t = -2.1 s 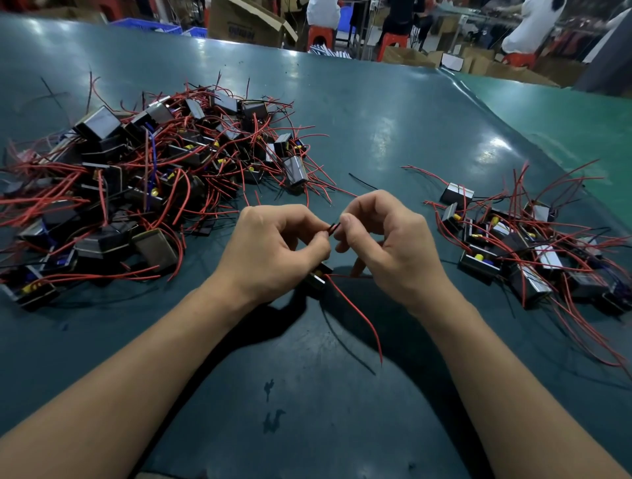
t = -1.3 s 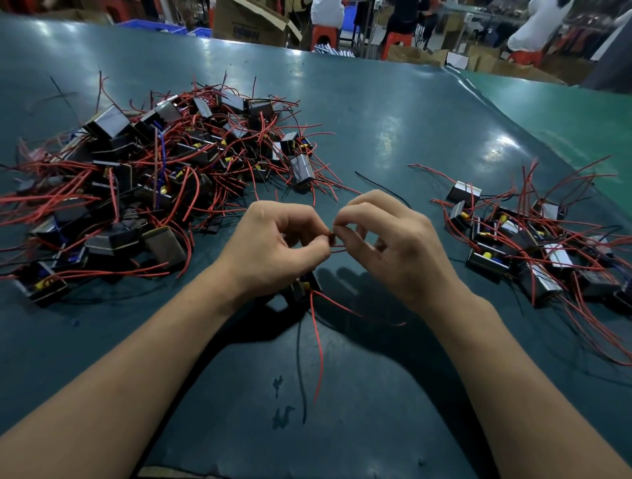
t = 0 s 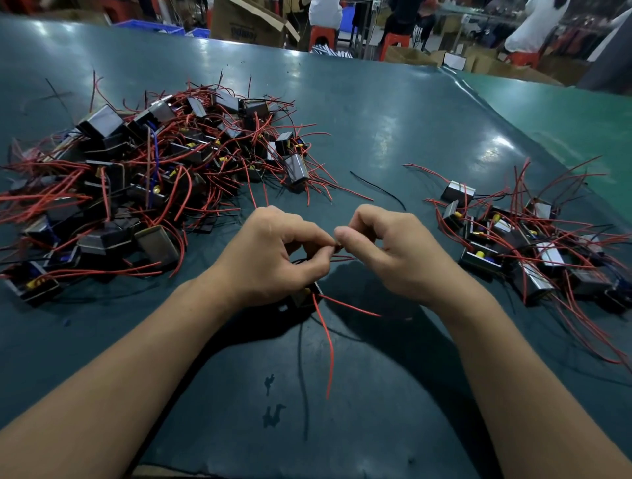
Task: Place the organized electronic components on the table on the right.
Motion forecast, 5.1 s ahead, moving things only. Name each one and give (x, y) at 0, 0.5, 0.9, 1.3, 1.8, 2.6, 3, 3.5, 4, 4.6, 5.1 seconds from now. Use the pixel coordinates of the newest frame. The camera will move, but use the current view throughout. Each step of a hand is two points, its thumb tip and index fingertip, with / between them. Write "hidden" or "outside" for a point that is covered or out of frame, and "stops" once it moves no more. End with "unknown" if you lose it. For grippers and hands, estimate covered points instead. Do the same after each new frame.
joined pair of black modules with red wires: (304, 294) (305, 288) (307, 287) (305, 289) (287, 276) (386, 240) (432, 223) (441, 235) stops
black module with red and black wires: hidden hidden hidden hidden hidden hidden hidden hidden (215, 131) (323, 230) (347, 254)
left hand: (329, 247)/(334, 249) (325, 239)/(328, 243) (322, 235)/(322, 245) (322, 235)/(329, 238) (257, 161)/(266, 185) (276, 219)/(294, 215) (229, 184)/(230, 179) (188, 174)/(174, 142) (206, 142)/(193, 112) (232, 182)/(228, 161) (268, 215)/(260, 197)
right hand: (333, 231)/(349, 248) (329, 213)/(349, 237) (330, 219)/(353, 240) (328, 235)/(333, 230) (348, 238)/(344, 243) (338, 255)/(328, 242) (416, 208)/(410, 199) (310, 203)/(314, 222) (307, 198)/(305, 216) (321, 212)/(324, 205) (348, 214)/(357, 191)

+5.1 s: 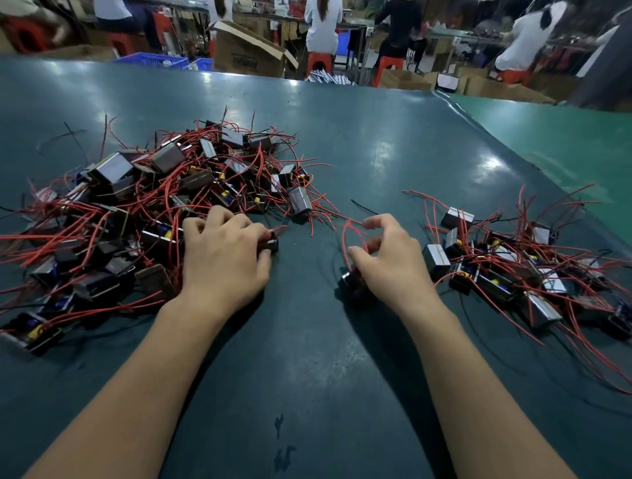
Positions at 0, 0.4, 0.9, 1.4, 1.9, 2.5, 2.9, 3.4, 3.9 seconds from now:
black module with red and black wires: (353, 284) (355, 285) (352, 290) (338, 297) (344, 294) (349, 299) (346, 294) (331, 300) (330, 299)
black module with blue and red wires: (267, 245) (286, 266) (301, 286) (307, 290) (306, 294) (311, 309) (309, 312) (299, 313) (299, 312)
left hand: (275, 250)/(267, 231) (318, 265)/(299, 236) (319, 260)/(321, 258) (317, 241)/(319, 250) (317, 225)/(331, 249) (318, 245)/(320, 248) (324, 251)/(332, 250) (318, 253)/(323, 258) (317, 257)/(320, 262)
right hand: (352, 246)/(360, 223) (345, 231)/(350, 240) (332, 247)/(337, 247) (323, 243)/(328, 237) (335, 228)/(336, 220) (332, 230)/(343, 230) (331, 228)/(332, 232) (338, 234)/(343, 248) (332, 259)/(336, 263)

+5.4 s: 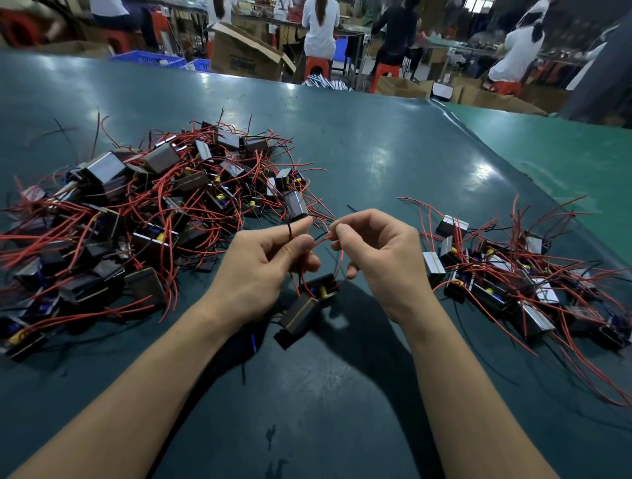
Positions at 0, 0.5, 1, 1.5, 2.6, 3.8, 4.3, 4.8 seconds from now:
black module with red and black wires: (321, 289) (302, 293) (291, 290) (295, 291) hidden (286, 295) (290, 298) (295, 301)
black module with blue and red wires: (298, 313) (276, 322) (282, 316) (283, 321) (286, 323) stops
left hand: (308, 239)/(312, 216) (311, 239)/(316, 234) (311, 240)/(314, 241) (311, 243)/(314, 246) (314, 263)/(315, 265) (307, 255)/(308, 258) (307, 248)/(308, 251) (307, 254)/(310, 257)
right hand: (338, 227)/(333, 230) (328, 233)/(326, 236) (326, 236)/(328, 243) (330, 231)/(331, 238) (329, 256)/(342, 281) (323, 250)/(329, 264) (316, 246)/(323, 261) (325, 251)/(321, 250)

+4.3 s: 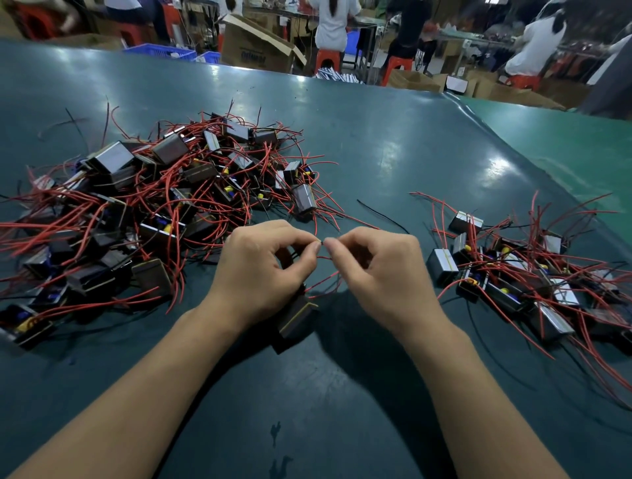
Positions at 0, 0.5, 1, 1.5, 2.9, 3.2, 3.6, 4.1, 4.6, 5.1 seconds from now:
black module with red and black wires: (298, 291) (303, 295) (308, 298) (332, 293) (344, 284) (344, 288) (344, 289) (340, 295) (331, 298) (330, 304)
black module with blue and red wires: (297, 319) (296, 318) (298, 326) (303, 314) (310, 301) (308, 295) (307, 295) (303, 299) (299, 303) hidden
left hand: (316, 241)/(317, 244) (316, 247)/(319, 250) (325, 243)/(330, 247) (279, 214)/(270, 234) (330, 236)/(325, 225) (330, 231)/(338, 219) (331, 233)/(339, 224) (323, 237)/(329, 234) (323, 238)/(327, 233) (330, 245)/(334, 243)
right hand: (326, 239)/(332, 255) (335, 244)/(331, 243) (337, 217)/(340, 250) (360, 224)/(358, 232) (358, 217)/(361, 220) (348, 226)/(349, 225) (347, 224)/(344, 227) (353, 232)/(351, 236) (346, 233)/(345, 230) (343, 241)/(352, 242)

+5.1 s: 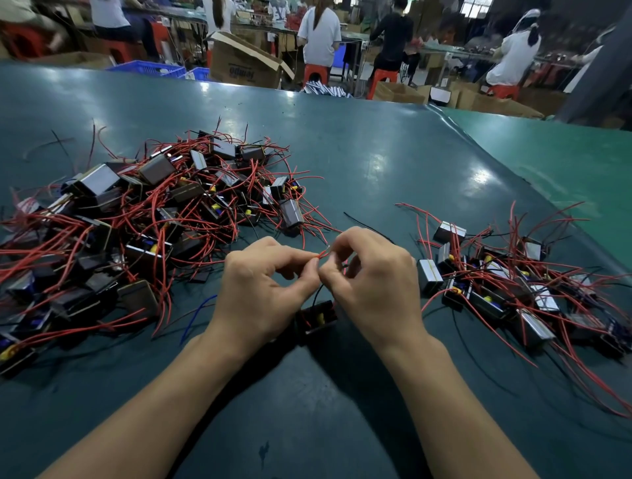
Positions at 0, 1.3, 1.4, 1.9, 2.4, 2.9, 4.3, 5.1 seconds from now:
left hand: (314, 261)/(318, 258) (311, 261)/(317, 258) (311, 261)/(317, 258) (311, 264)/(315, 257) (305, 261)/(309, 256) (307, 258)/(307, 254) (308, 257)/(311, 250) (302, 259)/(302, 254)
right hand: (327, 256)/(336, 257) (326, 240)/(320, 235) (325, 242)/(319, 242) (331, 244)/(325, 260) (326, 242)/(324, 270) (322, 243)/(328, 272) (322, 248)/(335, 281) (308, 273)/(315, 283)

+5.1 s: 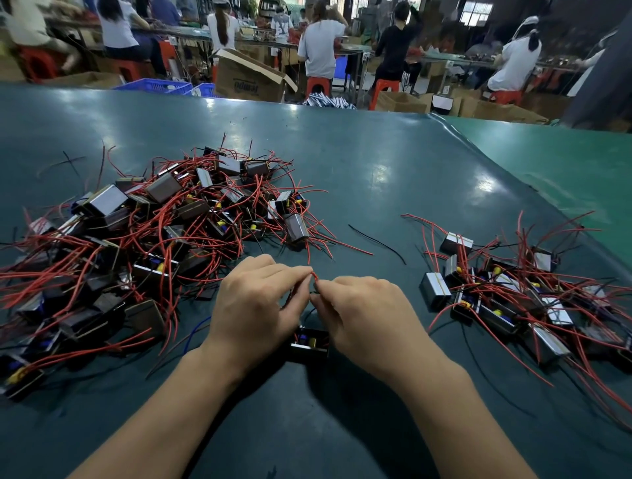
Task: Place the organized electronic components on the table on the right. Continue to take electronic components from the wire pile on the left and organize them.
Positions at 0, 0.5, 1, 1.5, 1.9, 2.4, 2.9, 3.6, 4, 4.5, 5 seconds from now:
black module with red and black wires: (310, 343) (308, 343) (309, 346) (312, 346) (311, 340) (312, 343) (315, 340) hidden hidden (441, 305) (441, 305)
left hand: (306, 275)/(306, 270) (310, 281)/(313, 275) (316, 285)/(317, 279) (323, 280)/(321, 276) (310, 270)/(310, 266) (320, 275)/(320, 269) (329, 272)/(331, 260) (220, 221)/(226, 205) (236, 257)/(216, 235) (201, 195)/(173, 182) (194, 236)/(174, 189)
right hand: (312, 290)/(319, 299) (332, 281)/(316, 272) (323, 279)/(341, 293) (337, 278)/(345, 304) (320, 271)/(317, 269) (325, 274)/(325, 282) (337, 252)/(344, 296) (317, 299)/(298, 270) (410, 278)/(412, 239) (325, 286)/(311, 258) (319, 284)/(308, 267)

